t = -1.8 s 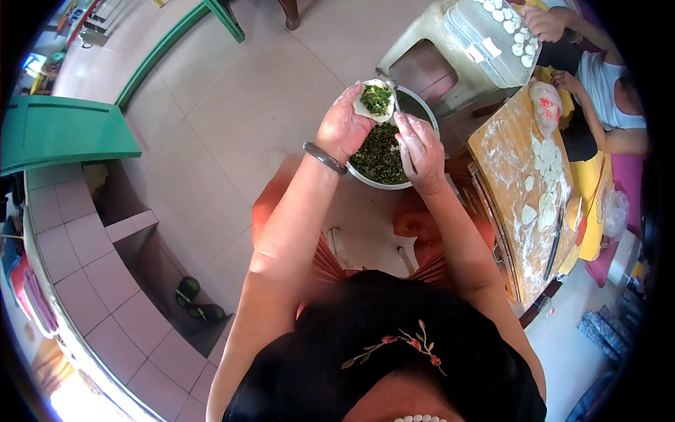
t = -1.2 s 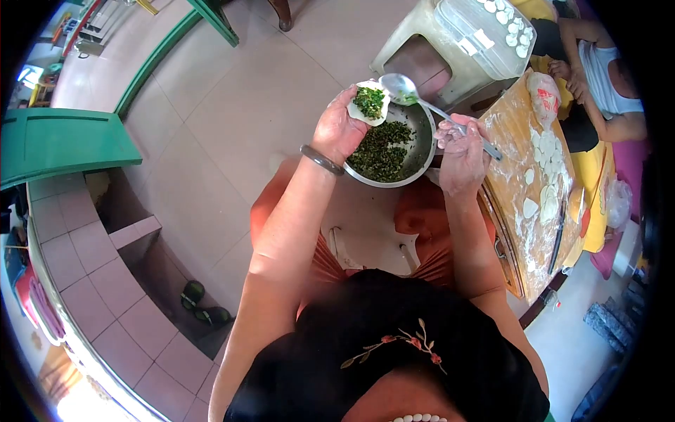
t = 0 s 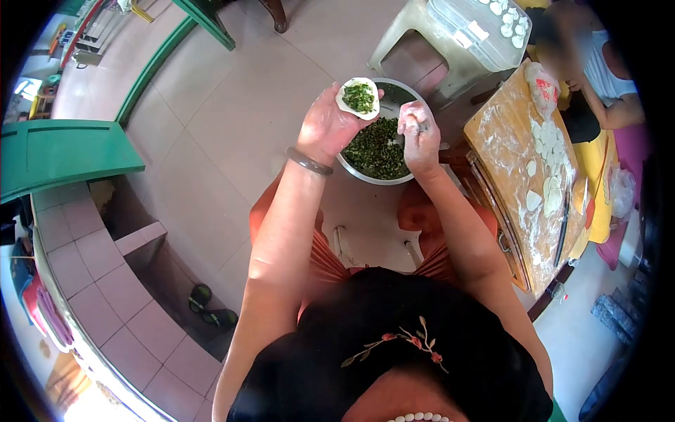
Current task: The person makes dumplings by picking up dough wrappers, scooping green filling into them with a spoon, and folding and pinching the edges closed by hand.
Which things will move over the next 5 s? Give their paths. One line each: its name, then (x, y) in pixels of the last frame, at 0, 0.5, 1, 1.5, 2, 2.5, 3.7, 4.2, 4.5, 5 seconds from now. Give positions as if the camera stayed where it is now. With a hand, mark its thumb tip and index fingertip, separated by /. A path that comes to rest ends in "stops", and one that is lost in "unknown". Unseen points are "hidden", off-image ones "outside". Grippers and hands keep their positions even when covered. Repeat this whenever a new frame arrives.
long metal spoon: (420, 127) (407, 137) (420, 123) (418, 122) (429, 123) (433, 122) (431, 127) (430, 124) (412, 132) (414, 119)
round dumpling wrapper: (359, 98) (372, 107) (383, 114) (378, 112) (385, 118) (396, 121) (394, 114) (393, 118) (392, 118) (395, 136)
left hand: (336, 85)/(365, 82) (354, 90)/(380, 90) (397, 112)/(398, 105) (393, 111)/(386, 98) (408, 120)/(406, 107) (393, 107)/(403, 108) (384, 94)/(403, 97) (388, 96)/(407, 99) (386, 100)/(408, 111) (390, 117)/(409, 128)
right hand: (405, 117)/(403, 112) (387, 120)/(392, 116) (405, 112)/(407, 104) (404, 112)/(402, 106) (405, 115)/(406, 109) (419, 106)/(413, 99) (407, 114)/(406, 104) (406, 112)/(409, 108) (406, 107)/(412, 85) (404, 118)/(388, 91)

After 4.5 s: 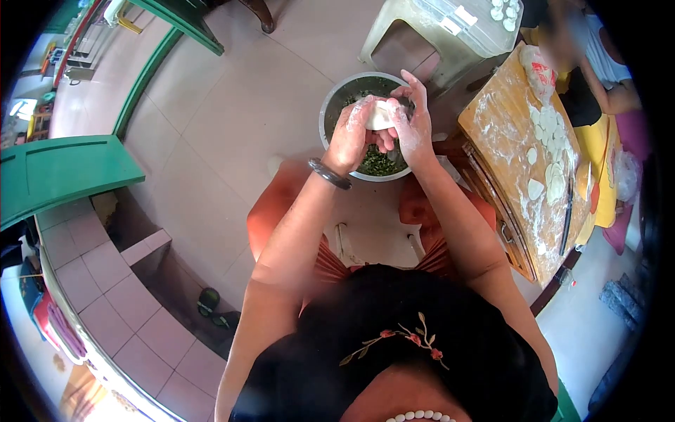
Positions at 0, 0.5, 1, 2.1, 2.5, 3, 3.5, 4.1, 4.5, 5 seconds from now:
round dumpling wrapper: (381, 114) (386, 132) (387, 123) (524, 101) (524, 101) (524, 101) hidden hidden hidden hidden
round dumpling wrapper: (536, 190) (536, 190) (536, 190) (536, 190) (536, 190) (538, 192) (552, 174) (381, 95) (293, 108) (293, 109)
left hand: (370, 98)/(394, 107) (376, 114)/(397, 124) (359, 93)/(403, 120) (552, 107)/(550, 98) (538, 199)/(547, 191) (537, 193)/(539, 194) (562, 162)/(564, 166) (361, 71)/(390, 68) (278, 99)/(289, 88) (276, 101)/(286, 89)
right hand: (392, 102)/(397, 79) (391, 115)/(372, 88) (420, 101)/(401, 74) (433, 104)/(430, 97) (457, 110)/(452, 104) (452, 107)/(443, 102) (448, 104)/(438, 99) (414, 118)/(404, 129) (408, 122)/(408, 123) (409, 122)/(404, 123)

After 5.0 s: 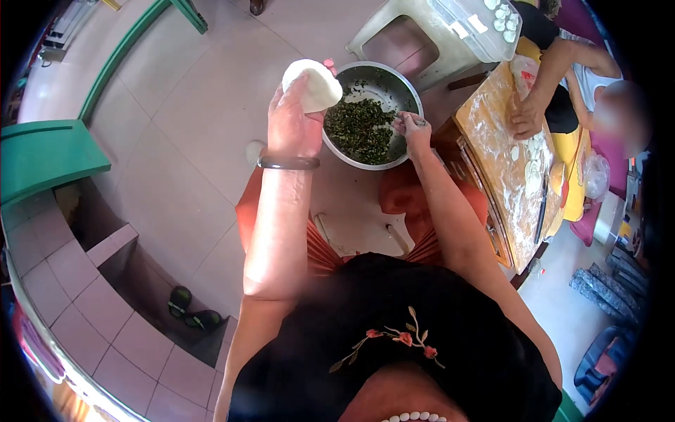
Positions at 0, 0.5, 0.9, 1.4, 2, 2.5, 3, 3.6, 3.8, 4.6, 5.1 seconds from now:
long metal spoon: (406, 120) (412, 111) (413, 88) (390, 118) (409, 101) (417, 105) (409, 85) (375, 82) (369, 88) (368, 88) (372, 100)
round dumpling wrapper: (312, 85) (320, 85) (337, 90) (354, 85) (351, 87) (354, 90) (313, 83) (316, 84) stops
left hand: (304, 73)/(311, 64) (306, 72)/(316, 66) (321, 78)/(335, 70) (333, 74)/(354, 66) (332, 74)/(352, 67) (333, 77)/(350, 69) (286, 74)/(305, 61) (290, 75)/(310, 63) (297, 72)/(313, 65) stops
right hand: (405, 113)/(400, 114) (426, 106)/(418, 108) (450, 91)/(435, 90) (397, 141)/(395, 123) (439, 110)/(424, 101) (442, 108)/(429, 105) (405, 82)/(402, 82) (385, 77)/(377, 76) (384, 80)/(377, 83) (368, 82)/(361, 88) (389, 90)/(379, 95)

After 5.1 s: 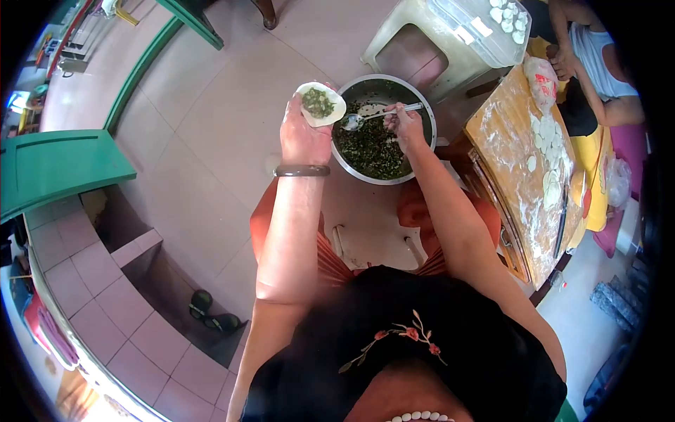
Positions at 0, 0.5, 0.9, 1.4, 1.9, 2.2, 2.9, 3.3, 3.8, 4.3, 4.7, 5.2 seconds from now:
long metal spoon: (381, 114) (441, 101) (391, 148) (429, 145) (412, 131) (426, 121) (406, 127) (422, 112) (418, 114) (439, 113) (430, 112) (439, 106)
round dumpling wrapper: (320, 103) (346, 105) (356, 102) (354, 107) (354, 109) (339, 102) (368, 102) (375, 108) (378, 111) (390, 111) (397, 117) (392, 108)
left hand: (297, 94)/(312, 85) (320, 95)/(341, 88) (327, 90)/(356, 86) (328, 93)/(354, 87) (331, 97)/(351, 89) (314, 89)/(335, 83) (340, 87)/(370, 85) (383, 107)/(387, 100) (375, 104)/(379, 97) (405, 128)/(392, 88) (399, 114)/(402, 98) (378, 98)/(393, 94)
right hand: (398, 103)/(388, 109) (473, 111)/(455, 100) (402, 175)/(394, 162) (448, 165)/(442, 152) (441, 135)/(430, 131) (444, 112)/(432, 115) (388, 115)/(391, 111) (395, 105)/(400, 101) (395, 108)/(394, 97) (410, 106)/(403, 101) (403, 107)/(401, 103) (419, 93)/(407, 92)

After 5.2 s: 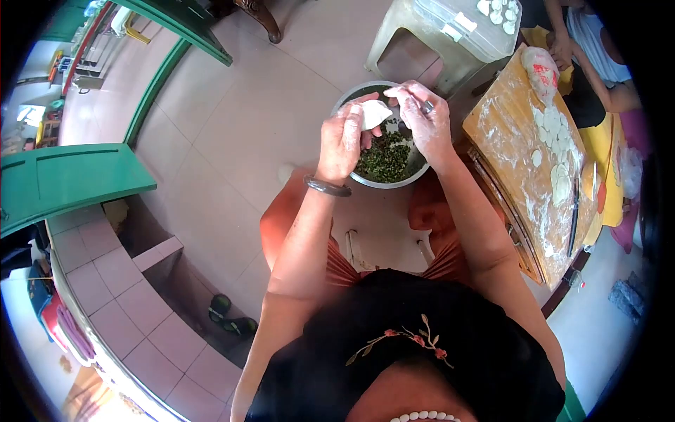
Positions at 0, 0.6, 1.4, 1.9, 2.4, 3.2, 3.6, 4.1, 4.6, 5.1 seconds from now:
long metal spoon: (421, 107) (411, 120) (417, 105) (400, 114) (402, 118) (411, 117) (414, 119) (426, 116) hidden hidden
round dumpling wrapper: (373, 114) (371, 113) (376, 117) (380, 122) (386, 134) (370, 126) (369, 130) (341, 101) (498, 89) (498, 89)
left hand: (357, 105)/(375, 100) (355, 105)/(372, 94) (357, 102)/(384, 105) (362, 109)/(388, 113) (374, 117)/(392, 120) (335, 98)/(360, 85) (362, 102)/(374, 92) (412, 101)/(408, 95) (565, 103)/(560, 93) (566, 191)/(573, 186)
right hand: (399, 96)/(389, 97) (388, 107)/(387, 102) (394, 95)/(391, 93) (382, 104)/(369, 95) (384, 119)/(361, 107) (384, 111)/(374, 113) (390, 118)/(387, 122) (449, 95)/(433, 90) (439, 105)/(421, 103) (464, 118)/(445, 116)

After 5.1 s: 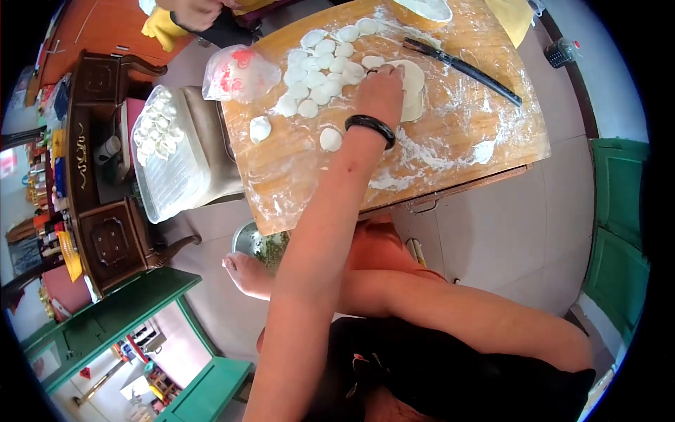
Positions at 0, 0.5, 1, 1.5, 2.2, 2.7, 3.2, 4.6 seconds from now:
long metal spoon: hidden hidden hidden (266, 256) (252, 250) (258, 287) (266, 262) (217, 326)
round dumpling wrapper: (404, 80) (390, 79) (300, 140) (219, 316) (216, 325) (216, 325) (218, 320) (228, 298)
left hand: (400, 92)/(398, 71) (398, 94)/(398, 88) (286, 158)/(286, 141) (212, 320)/(207, 311) (207, 334)/(204, 326) (207, 334)/(204, 326) (208, 330)/(206, 321) (219, 309)/(215, 302)
right hand: (238, 259)/(239, 265) (247, 264)/(248, 269) (241, 269)/(244, 271) (261, 260)/(264, 257) (247, 254)/(247, 252) (256, 286)/(257, 284) (261, 257)/(262, 262) (220, 325)/(216, 326)

